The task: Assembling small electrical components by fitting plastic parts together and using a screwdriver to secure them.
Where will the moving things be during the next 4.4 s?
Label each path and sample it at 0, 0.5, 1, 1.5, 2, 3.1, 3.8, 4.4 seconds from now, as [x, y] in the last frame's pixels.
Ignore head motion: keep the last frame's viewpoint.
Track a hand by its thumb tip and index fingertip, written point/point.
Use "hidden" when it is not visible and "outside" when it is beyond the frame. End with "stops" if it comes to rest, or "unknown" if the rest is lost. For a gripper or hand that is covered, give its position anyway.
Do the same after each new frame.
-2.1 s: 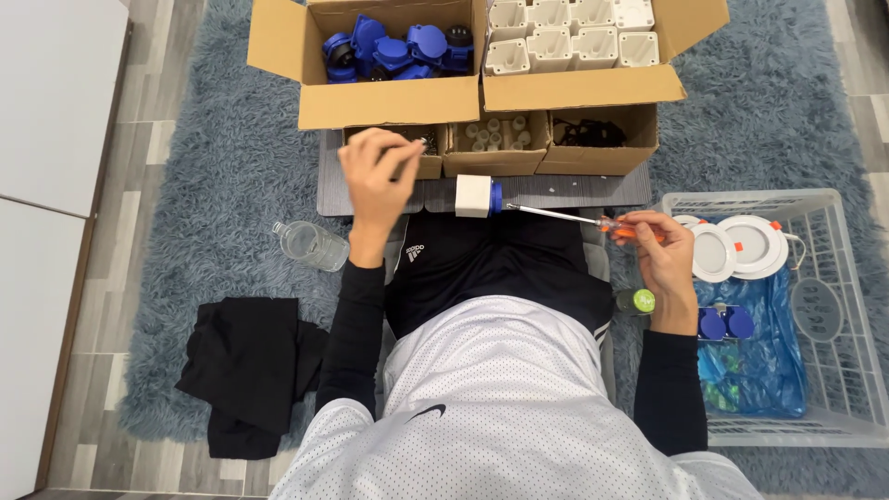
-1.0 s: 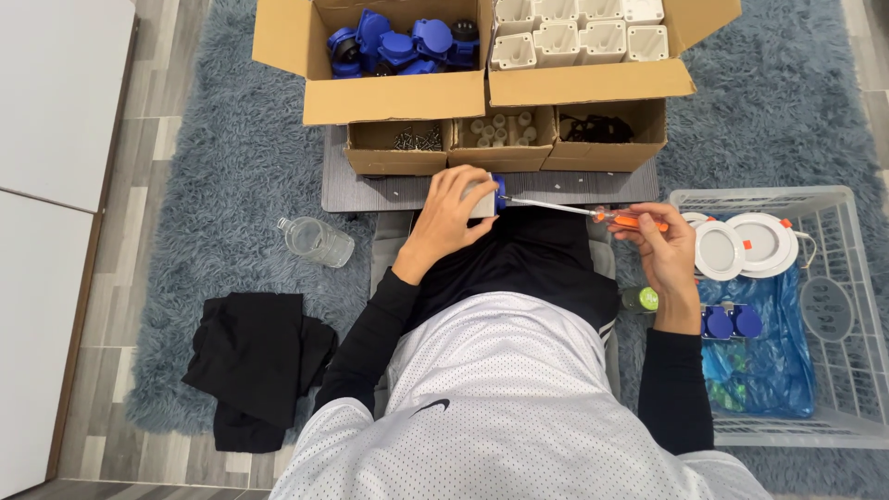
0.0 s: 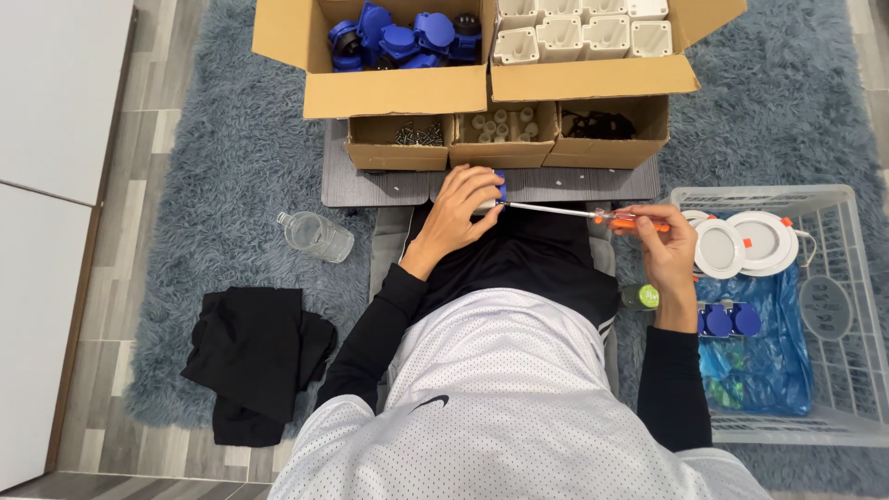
orange-handled screwdriver: [590, 214] [587, 217] [585, 227] [577, 223] [579, 220] [580, 221] [589, 224] [563, 243]
white plastic socket housing: [483, 197] [511, 193] [510, 192] [485, 195] [482, 197] [480, 200] [480, 200] [497, 172]
blue socket with flip lid: [500, 192] [519, 191] [519, 193] [502, 194] stops
left hand: [504, 205]/[502, 194] [513, 207]/[519, 199] [504, 214]/[515, 204] [493, 212]/[501, 202] [494, 213]/[499, 205] [496, 213]/[499, 202] [502, 209]/[504, 204] [431, 145]/[431, 148]
right hand: [643, 213]/[636, 206] [633, 222]/[634, 211] [628, 221]/[622, 216] [619, 214]/[609, 212] [613, 225]/[613, 216] [616, 220]/[611, 211] [620, 231]/[625, 220] [596, 246]/[597, 235]

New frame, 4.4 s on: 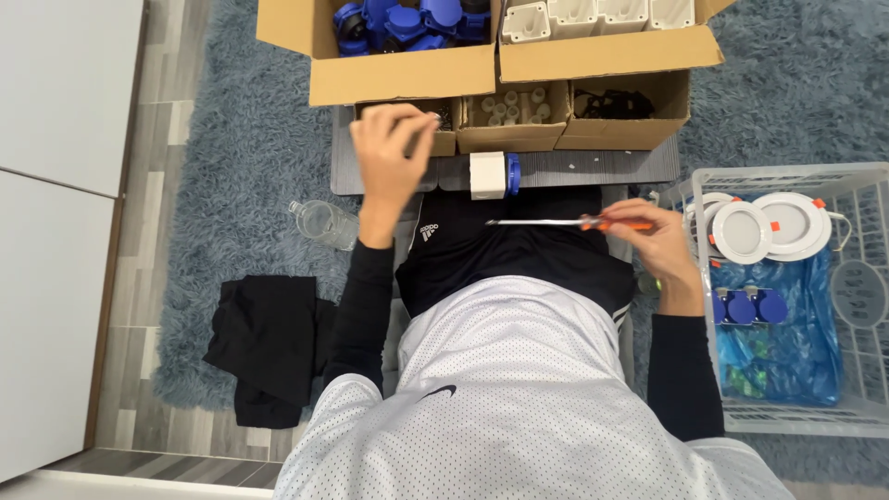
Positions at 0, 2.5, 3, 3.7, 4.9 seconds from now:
orange-handled screwdriver: [575, 222] [536, 239] stops
blue socket with flip lid: [513, 174] [513, 184] [511, 185] [507, 195] [462, 182]
left hand: [435, 123]/[434, 126] [522, 207]/[526, 177] [531, 205]/[522, 173] [532, 221]/[509, 186] [477, 194]/[451, 169]
right hand: [609, 226]/[611, 214] outside [738, 475]/[741, 423] [551, 195]/[576, 177] [668, 82]/[655, 77]

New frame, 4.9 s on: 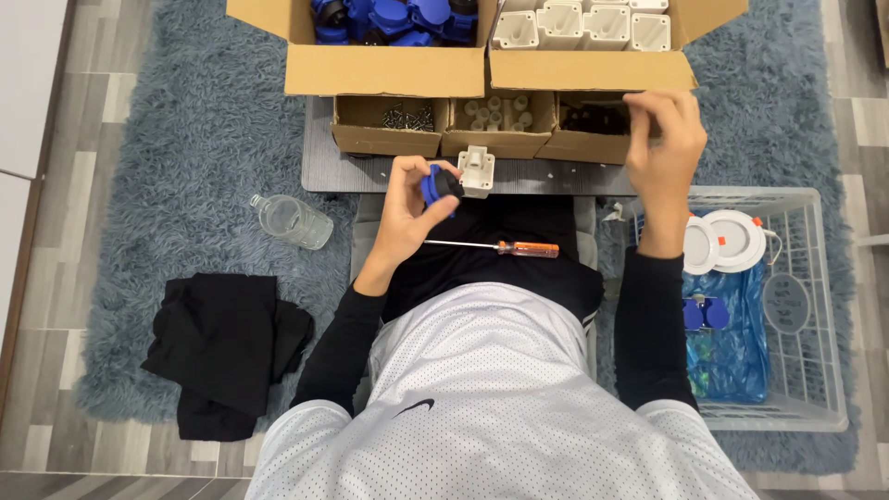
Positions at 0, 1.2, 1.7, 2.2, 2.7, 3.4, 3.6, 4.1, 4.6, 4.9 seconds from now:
orange-handled screwdriver: [497, 247] [521, 238] [522, 233] [514, 247] [501, 258] [497, 252] [498, 256] [502, 254] [495, 262] [493, 268]
blue socket with flip lid: [440, 187] [425, 189] [425, 201] [424, 210] [418, 210] stops
left hand: [455, 201]/[429, 175] [399, 174]/[425, 169] [442, 188]/[443, 187] [444, 191]/[442, 207] [442, 187]/[433, 211] [431, 182]/[427, 205] [432, 179]/[426, 198] [436, 181]/[427, 200] [442, 187]/[430, 206] [442, 184]/[431, 208]
right hand: [634, 106]/[624, 100] [540, 254]/[535, 237] [539, 245]/[538, 230] [533, 252]/[522, 247] [520, 259]/[507, 270] [514, 258]/[502, 259] [512, 262]/[501, 260] [506, 260]/[507, 246] [510, 264]/[500, 270] [509, 264]/[494, 277]

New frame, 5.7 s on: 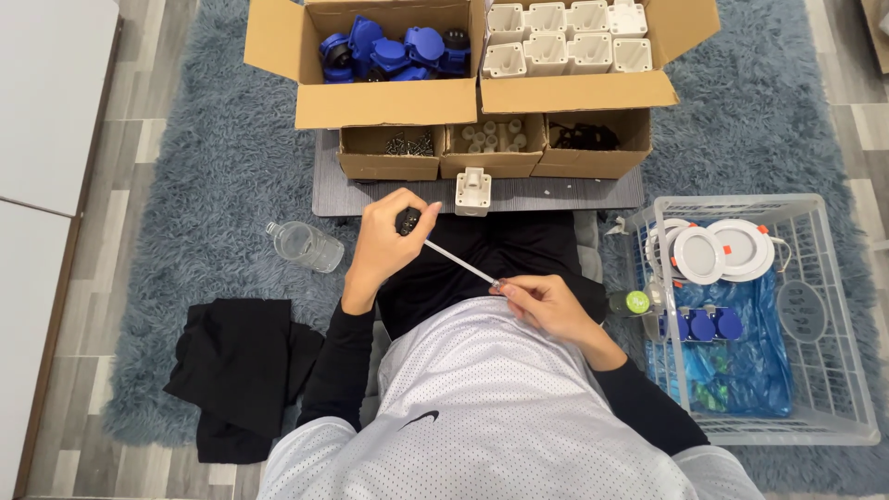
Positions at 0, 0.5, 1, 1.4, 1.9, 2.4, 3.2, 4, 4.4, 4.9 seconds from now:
orange-handled screwdriver: [489, 278] [485, 281] [486, 279] [481, 274] [508, 295] stops
blue socket with flip lid: [410, 221] [415, 222] [415, 223] [393, 210] [434, 221] [477, 245] [483, 262] [487, 268] stops
left hand: [436, 204]/[426, 223] [433, 196]/[429, 222] [434, 201]/[429, 224] [420, 199]/[403, 199] [465, 234]/[452, 200] [468, 222]/[495, 222] [465, 227]/[495, 270] [469, 234]/[501, 253] [476, 251]/[502, 280] [470, 238]/[496, 252]
right hand: [509, 287]/[493, 284] [503, 293]/[492, 288] [511, 278]/[497, 295] [505, 287]/[498, 269] [496, 258]/[495, 236] [462, 263]/[477, 217] [527, 235]/[503, 251] [481, 298]/[489, 246] [533, 259]/[508, 251] [470, 295]/[489, 250]

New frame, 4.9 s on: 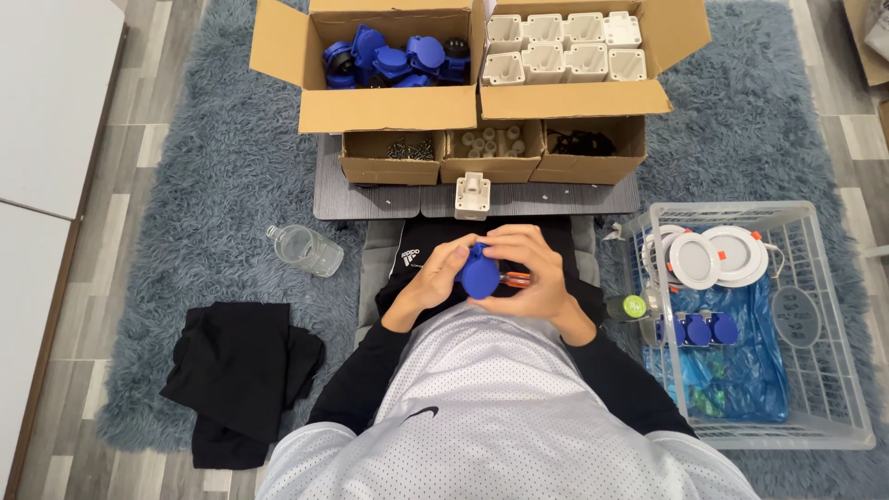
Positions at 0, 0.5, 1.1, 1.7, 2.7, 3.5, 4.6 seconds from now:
blue socket with flip lid: [478, 272] [480, 249] [480, 239] [475, 239] [476, 242] [475, 242] [464, 236]
left hand: [465, 241]/[491, 255] [481, 252]/[482, 221] [485, 269]/[476, 216] [477, 257]/[474, 218] [474, 251]/[475, 220] [470, 247]/[474, 220] [469, 251]/[473, 213]
right hand: [466, 296]/[484, 251] [469, 268]/[491, 228] [488, 252]/[495, 218] [489, 256]/[490, 223] [486, 254]/[485, 226] [482, 257]/[483, 232] [497, 250]/[490, 225]

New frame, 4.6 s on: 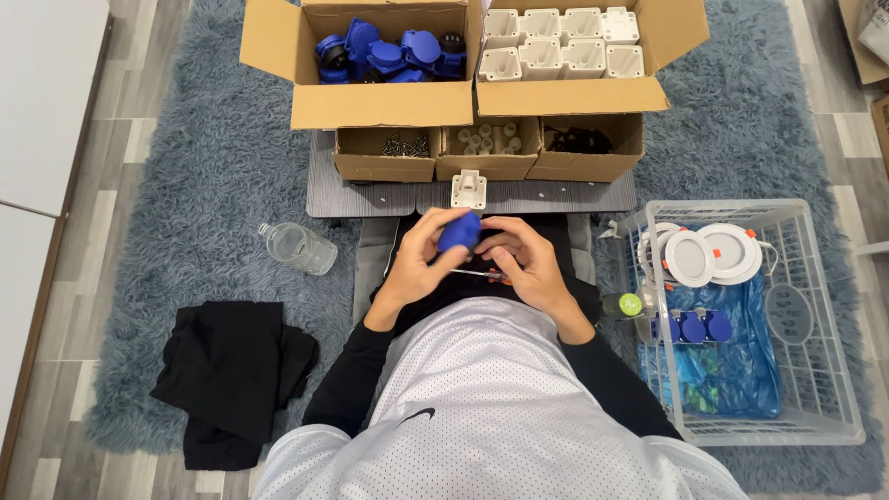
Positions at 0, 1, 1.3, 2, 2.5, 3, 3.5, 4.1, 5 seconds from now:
white plastic socket housing: [468, 190] [468, 190] [468, 190] [464, 192] [468, 205] [469, 205] [467, 208] stops
left hand: [465, 249]/[469, 210] [426, 190]/[423, 175] [458, 218]/[440, 184] [478, 220]/[454, 180] [485, 228]/[457, 197] [489, 229]/[459, 197] stops
right hand: [493, 247]/[486, 222] [527, 218]/[535, 194] [523, 216]/[538, 197] [523, 216]/[525, 212] [519, 207]/[521, 208] [479, 200]/[478, 198] [474, 198]/[471, 197] [472, 200]/[465, 196] [473, 204]/[465, 203]

